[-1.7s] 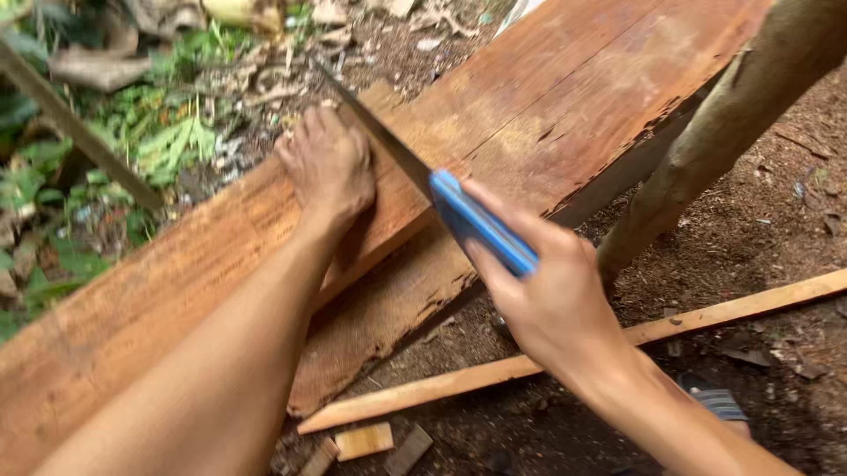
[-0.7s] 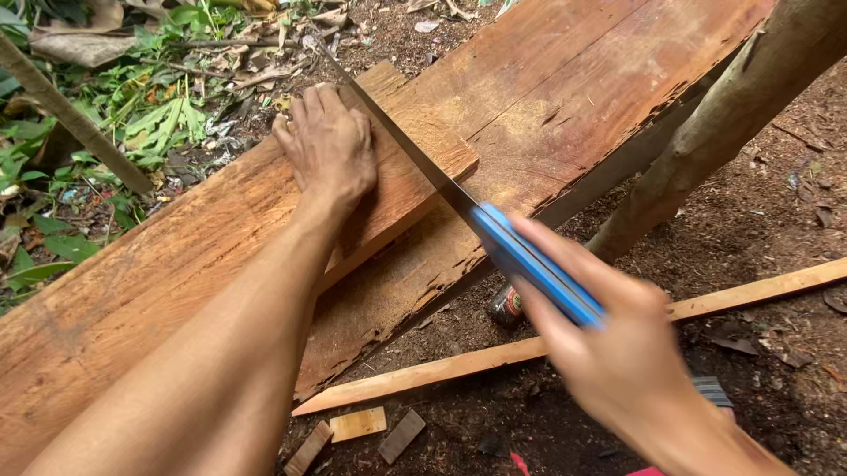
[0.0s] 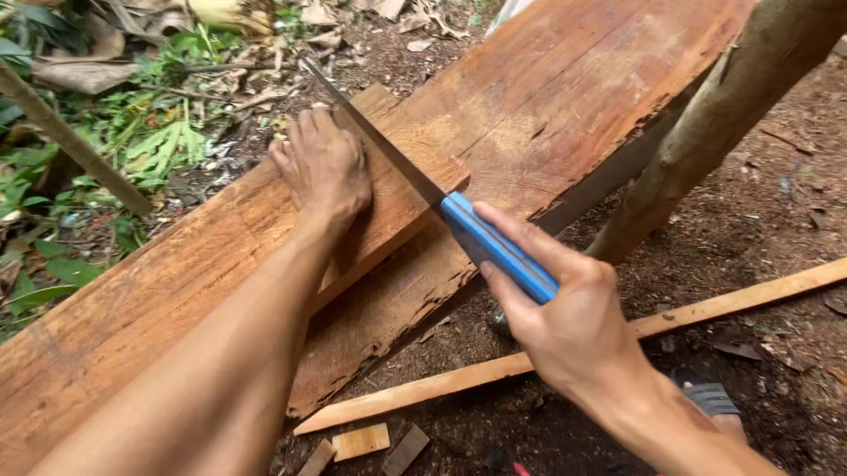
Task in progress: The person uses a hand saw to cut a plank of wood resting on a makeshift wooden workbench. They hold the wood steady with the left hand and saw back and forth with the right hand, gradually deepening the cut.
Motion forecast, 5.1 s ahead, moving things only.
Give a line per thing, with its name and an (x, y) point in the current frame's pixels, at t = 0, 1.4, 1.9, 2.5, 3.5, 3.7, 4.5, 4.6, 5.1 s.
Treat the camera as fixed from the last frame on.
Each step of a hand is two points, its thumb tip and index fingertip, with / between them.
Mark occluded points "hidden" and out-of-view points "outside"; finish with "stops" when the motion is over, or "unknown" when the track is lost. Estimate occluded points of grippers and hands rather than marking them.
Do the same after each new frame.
hand saw with blue handle: (443, 206) (507, 270) (482, 246) (484, 244) (449, 191) (484, 238) (532, 129) (517, 137) (494, 184)
left hand: (347, 134)/(336, 118) (340, 132)/(335, 115) (341, 130)/(334, 118) (341, 142)/(337, 122) (344, 129)/(335, 110) (342, 138)/(335, 116) (343, 120)/(328, 99) (347, 121)/(324, 93) (269, 344)/(199, 287)
right hand: (495, 272)/(491, 205) (563, 354)/(562, 277) (540, 333)/(545, 263) (542, 331)/(543, 260) (492, 259)/(491, 195) (537, 321)/(539, 246) (560, 186)/(561, 124) (548, 193)/(541, 135) (461, 116)/(476, 112)

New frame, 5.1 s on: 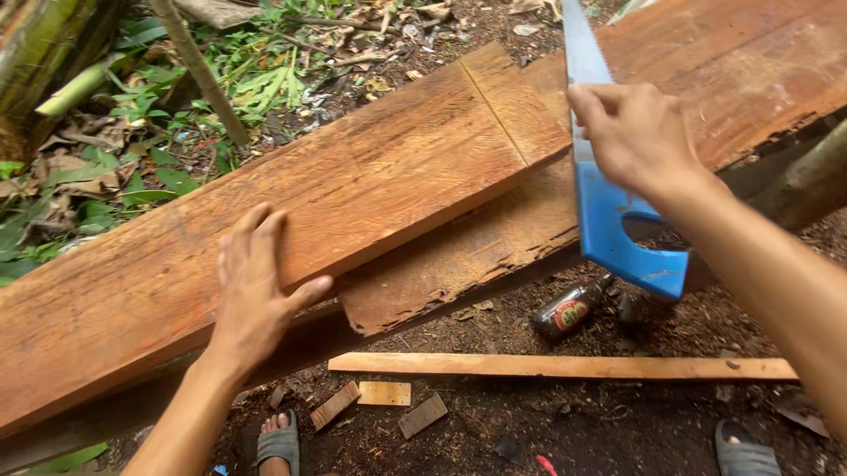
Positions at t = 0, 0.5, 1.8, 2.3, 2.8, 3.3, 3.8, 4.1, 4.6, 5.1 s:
hand saw with blue handle: (596, 165) (596, 165) (596, 165) (604, 145) (661, 115) (634, 180) (608, 198) (616, 215) (615, 208) (618, 153)
thick reddish wooden plank: (265, 227) (276, 211) (288, 212) (276, 228) stops
left hand: (333, 279)/(282, 212) (294, 295)/(258, 218) (414, 217)/(383, 163) (527, 222)/(512, 141) (515, 186)/(494, 120) (474, 109)/(440, 71) (472, 100)/(439, 64) (473, 99)/(445, 56) (480, 99)/(456, 55) (480, 104)/(453, 68)
right hand: (568, 95)/(579, 96) (555, 110)/(553, 122) (558, 67)/(582, 114) (593, 225)/(642, 180) (660, 204)/(693, 138) (624, 258)/(638, 201) (600, 282)/(615, 225) (590, 261)/(601, 198) (593, 263)/(603, 193) (569, 204)/(579, 138)

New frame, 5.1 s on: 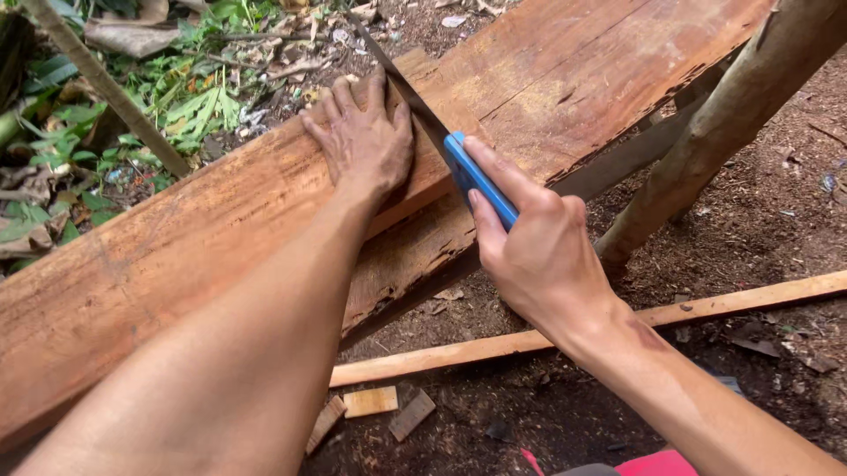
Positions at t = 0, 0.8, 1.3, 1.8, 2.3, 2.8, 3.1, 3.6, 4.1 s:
hand saw with blue handle: (446, 143) (471, 180) (444, 142) (447, 158) (445, 143) (478, 184) (458, 160) (444, 140) (469, 172)
right hand: (474, 193)/(473, 130) (511, 255)/(507, 189) (486, 212)/(481, 151) (488, 215)/(483, 158) (477, 192)/(477, 131) (517, 243)/(514, 173) (497, 224)/(490, 160) (484, 204)/(481, 143) (514, 235)/(512, 171)

